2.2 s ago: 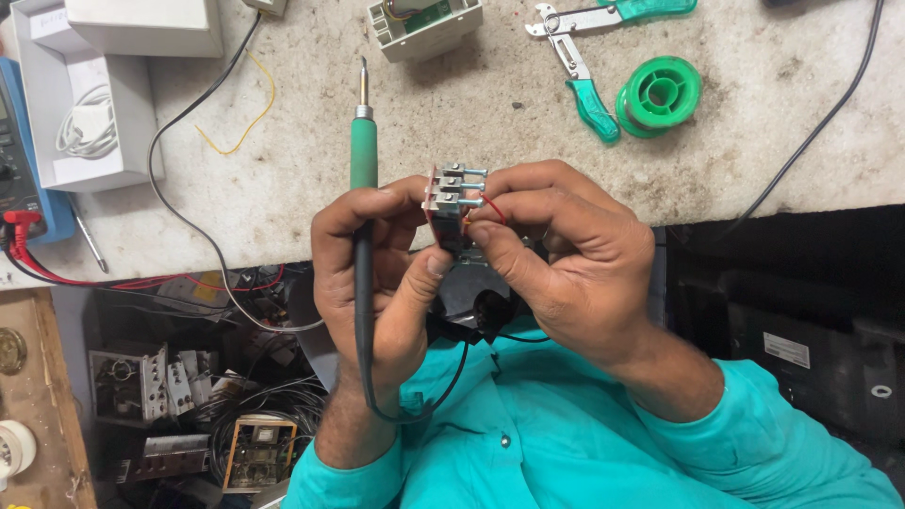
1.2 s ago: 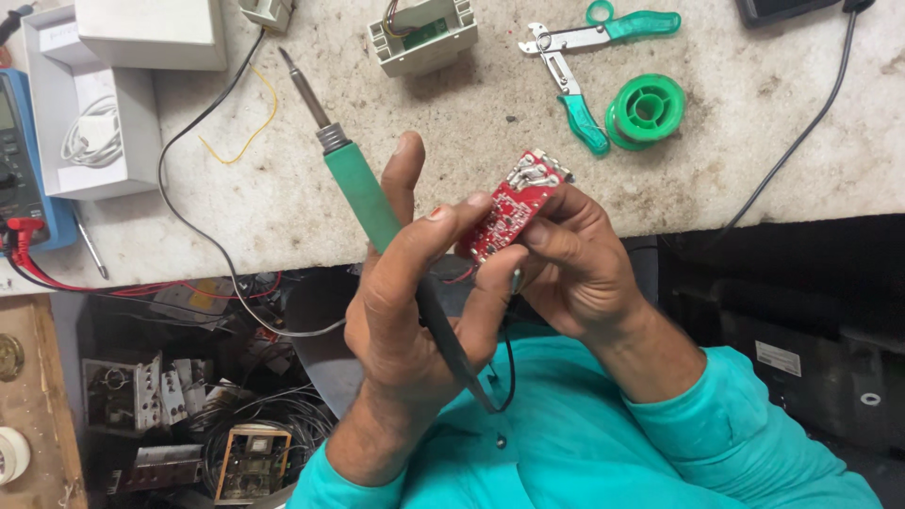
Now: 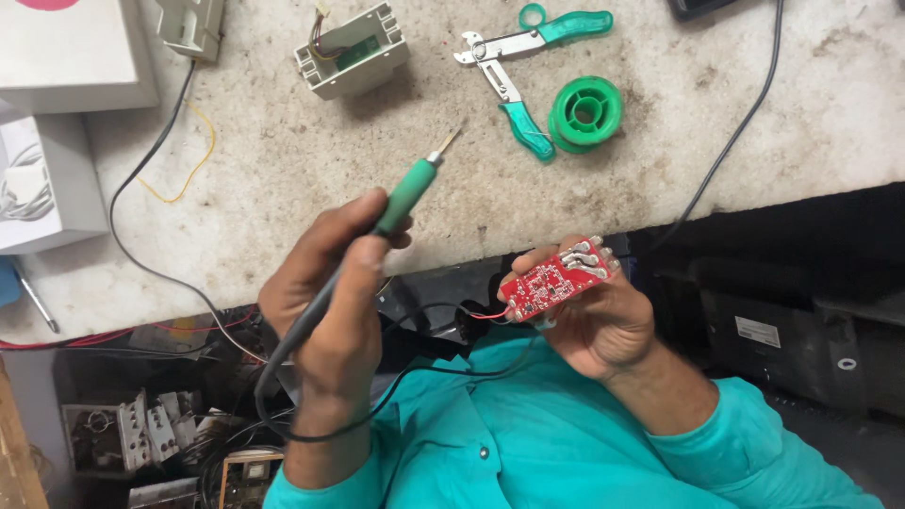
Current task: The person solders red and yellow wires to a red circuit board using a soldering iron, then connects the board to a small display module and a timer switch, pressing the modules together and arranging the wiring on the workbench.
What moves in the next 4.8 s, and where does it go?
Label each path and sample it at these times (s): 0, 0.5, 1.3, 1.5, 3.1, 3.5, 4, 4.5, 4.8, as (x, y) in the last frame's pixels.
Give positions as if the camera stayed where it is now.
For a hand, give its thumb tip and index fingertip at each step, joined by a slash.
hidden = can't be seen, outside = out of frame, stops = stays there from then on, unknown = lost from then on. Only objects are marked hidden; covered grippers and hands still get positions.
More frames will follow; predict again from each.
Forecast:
green-handled soldering iron: (402, 202) (452, 187) (453, 184) (416, 219) hidden (441, 347) (417, 273) stops
red circuit board with wires: (556, 280) (558, 285) (552, 281) (555, 281) (544, 283) (545, 284) (491, 304) (483, 312) (484, 310)
left hand: (371, 245)/(370, 199) (443, 204)/(436, 178) (439, 204)/(432, 176) (394, 245)/(387, 213) unknown
right hand: (585, 300)/(560, 258) (588, 301)/(566, 259) (573, 296)/(551, 257) (584, 299)/(558, 256) (572, 312)/(525, 267) (572, 315)/(523, 269) (514, 339)/(501, 305) (511, 332)/(503, 316) (512, 329)/(503, 315)

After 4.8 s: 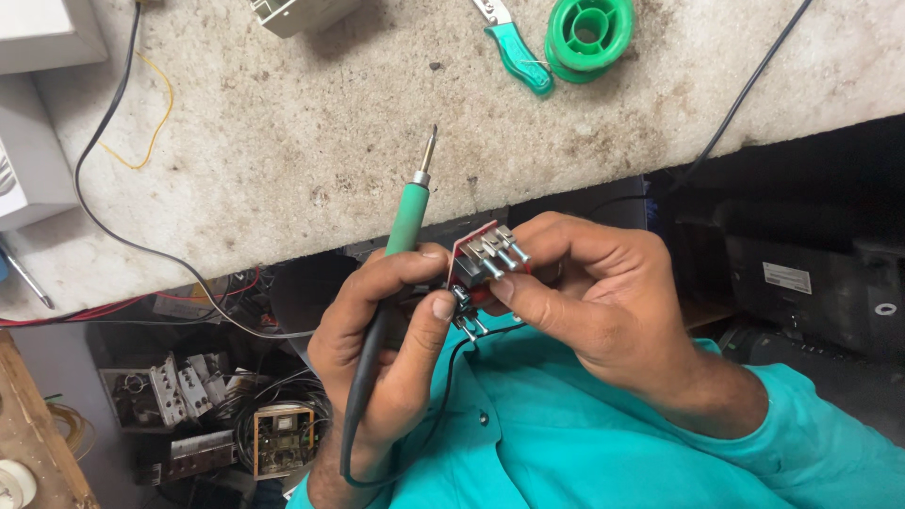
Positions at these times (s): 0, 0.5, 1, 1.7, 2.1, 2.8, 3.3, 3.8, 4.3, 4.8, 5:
green-handled soldering iron: (404, 233) (401, 238) (379, 250) (413, 353) (430, 370) (429, 368) (428, 367) (426, 369) (423, 369) (413, 355) (393, 303)
red circuit board with wires: (478, 269) (494, 257) (501, 254) (540, 256) (547, 267) stops
left hand: (445, 302)/(430, 264) (467, 303)/(438, 253) (489, 304)/(431, 255) (413, 388)/(381, 337) (425, 390)/(406, 353) (427, 385)/(408, 345) (422, 386)/(405, 343) (420, 387)/(404, 345) (417, 390)/(404, 347) (398, 382)/(386, 331) (434, 381)/(412, 313)
right hand: (509, 288)/(499, 274) (515, 286)/(504, 259) (524, 271)/(507, 243) (559, 268)/(519, 243) (586, 283)/(552, 247) (589, 282)/(546, 247) (589, 282)/(544, 253) (585, 284)/(549, 263) (587, 277)/(553, 258) stops

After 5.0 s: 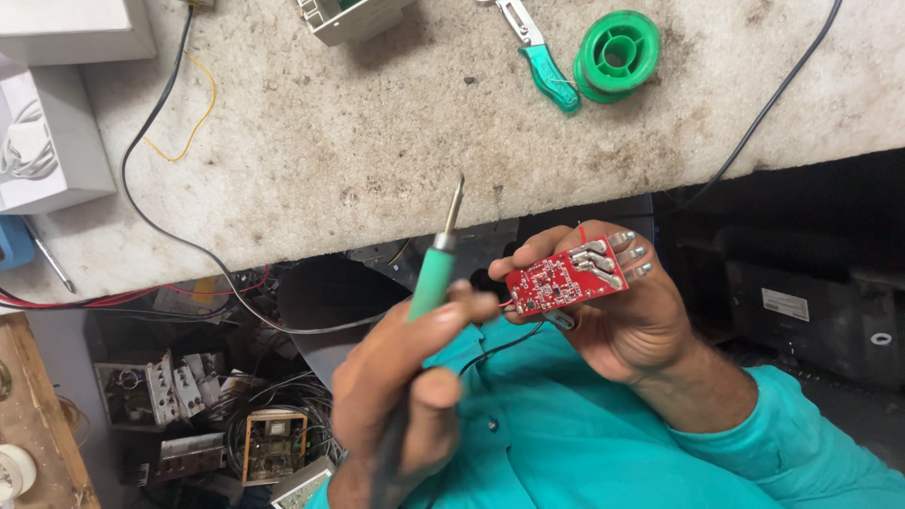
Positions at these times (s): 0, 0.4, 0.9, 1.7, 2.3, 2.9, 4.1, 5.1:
green-handled soldering iron: (427, 300) (460, 260) (447, 236) (451, 238) (452, 240) (417, 238) (444, 242) (469, 138)
red circuit board with wires: (566, 279) (550, 273) (492, 277) (489, 282) (491, 282) (506, 275) (548, 272) (598, 257)
left hand: (463, 375)/(444, 310) (522, 319)/(486, 272) (457, 310)/(441, 251) (449, 323)/(439, 249) (450, 325)/(441, 247) (483, 336)/(419, 263) (527, 326)/(464, 267) (456, 161)/(451, 128)
right hand: (601, 290)/(574, 268) (566, 293)/(533, 265) (573, 275)/(541, 247) (540, 334)/(556, 300) (510, 323)/(531, 293) (523, 321)/(533, 287) (550, 290)/(515, 247) (597, 290)/(573, 245)

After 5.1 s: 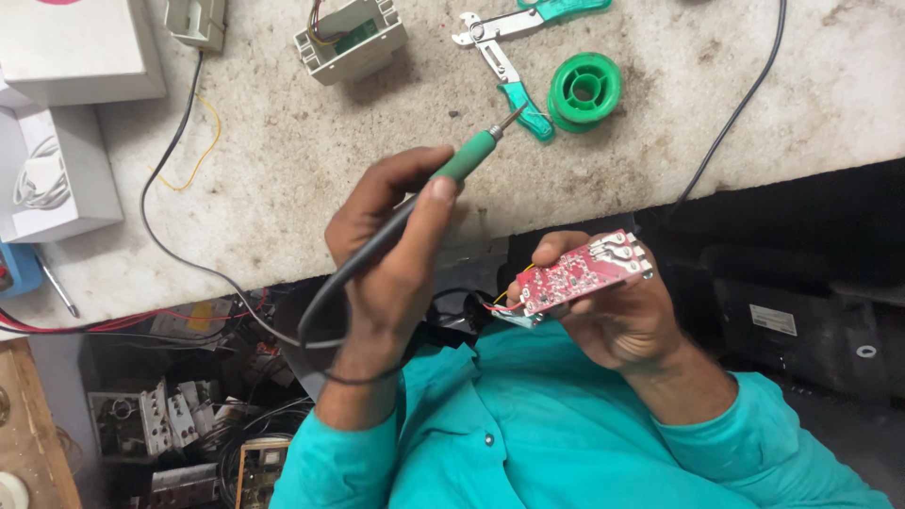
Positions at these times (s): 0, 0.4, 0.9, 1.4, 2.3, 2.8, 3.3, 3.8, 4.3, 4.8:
green-handled soldering iron: (455, 167) (460, 167) (460, 167) (461, 170) (428, 363) (436, 373) (445, 376) (455, 381) (463, 385) (410, 344)
red circuit board with wires: (580, 274) (581, 277) (574, 282) (566, 285) (583, 307) (578, 314) stops
left hand: (444, 188)/(438, 158) (444, 171)/(444, 158) (448, 171)/(444, 158) (454, 181)/(447, 163) (398, 375)/(405, 343) (411, 384)/(414, 356) (428, 395)/(427, 360) (437, 406)/(432, 371) (455, 416)/(447, 373) (413, 433)/(382, 355)
right hand: (580, 306)/(557, 264) (585, 308)/(558, 266) (580, 315)/(563, 290) (570, 321)/(544, 278) (598, 320)/(585, 319) (583, 335)/(583, 326) (578, 334)/(577, 324) stops

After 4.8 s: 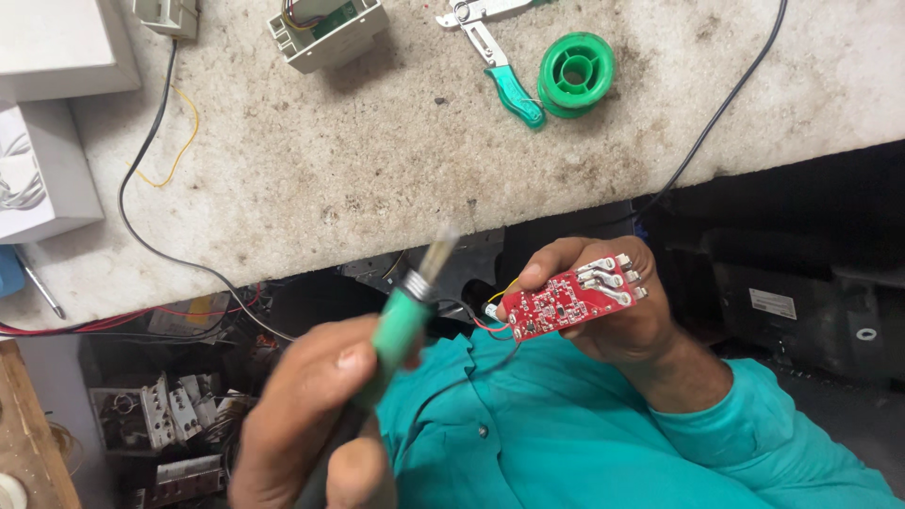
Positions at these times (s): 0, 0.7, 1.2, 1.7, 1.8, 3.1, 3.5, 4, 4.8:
green-handled soldering iron: (393, 342) (410, 307) (373, 278) (218, 179) (267, 198) outside hidden hidden hidden
red circuit board with wires: (568, 300) (551, 318) (519, 280) (371, 129) stops
left hand: (397, 434)/(364, 354) (523, 356)/(468, 321) (478, 323)/(423, 294) (325, 186)/(282, 151) (349, 223)/(316, 174) (469, 309)/(482, 268) (473, 349)/(491, 295) (421, 323)/(410, 295) (365, 268)/(331, 251)
right hand: (572, 321)/(568, 309) (554, 320)/(539, 307) (543, 310)/(521, 260) (558, 288)/(533, 255) (542, 310)/(513, 271) outside outside (538, 148)/(540, 114) (425, 178)/(401, 148)

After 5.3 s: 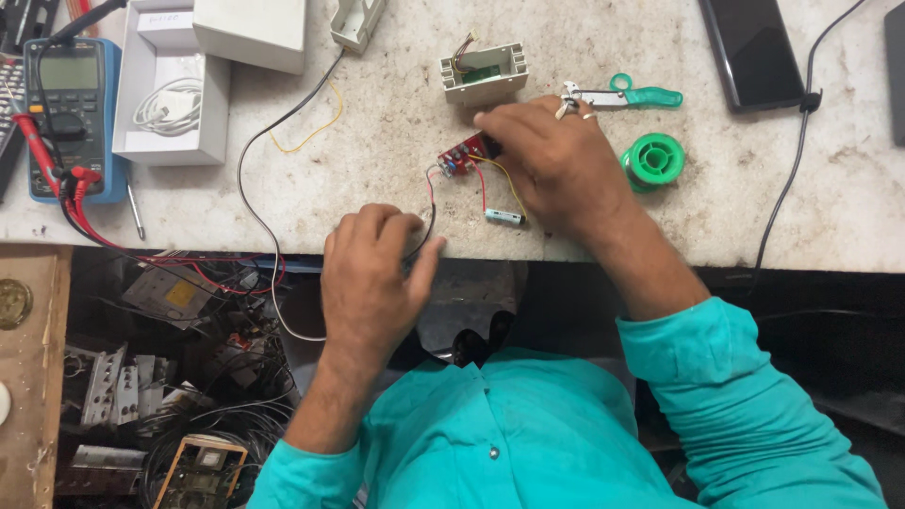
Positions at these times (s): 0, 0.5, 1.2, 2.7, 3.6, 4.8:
red circuit board with wires: (467, 154) (498, 173) (527, 185) (528, 181) (525, 179) (519, 182)
small green display module: (482, 72) (482, 72) (482, 72) (489, 33) (481, 174) hidden
grey plastic timer housing: (485, 76) (485, 76) (485, 76) (503, 72) (496, 45) (496, 45)
left hand: (430, 240)/(412, 227) (504, 253)/(469, 208) (462, 254)/(450, 204) (456, 31)/(452, 22) (499, 169)/(497, 161) (516, 185)/(486, 184)
right hand: (500, 160)/(485, 129) (512, 204)/(523, 171) (516, 225)/(531, 212) (491, 85)/(503, 27) (527, 231)/(537, 201) (525, 242)/(535, 209)

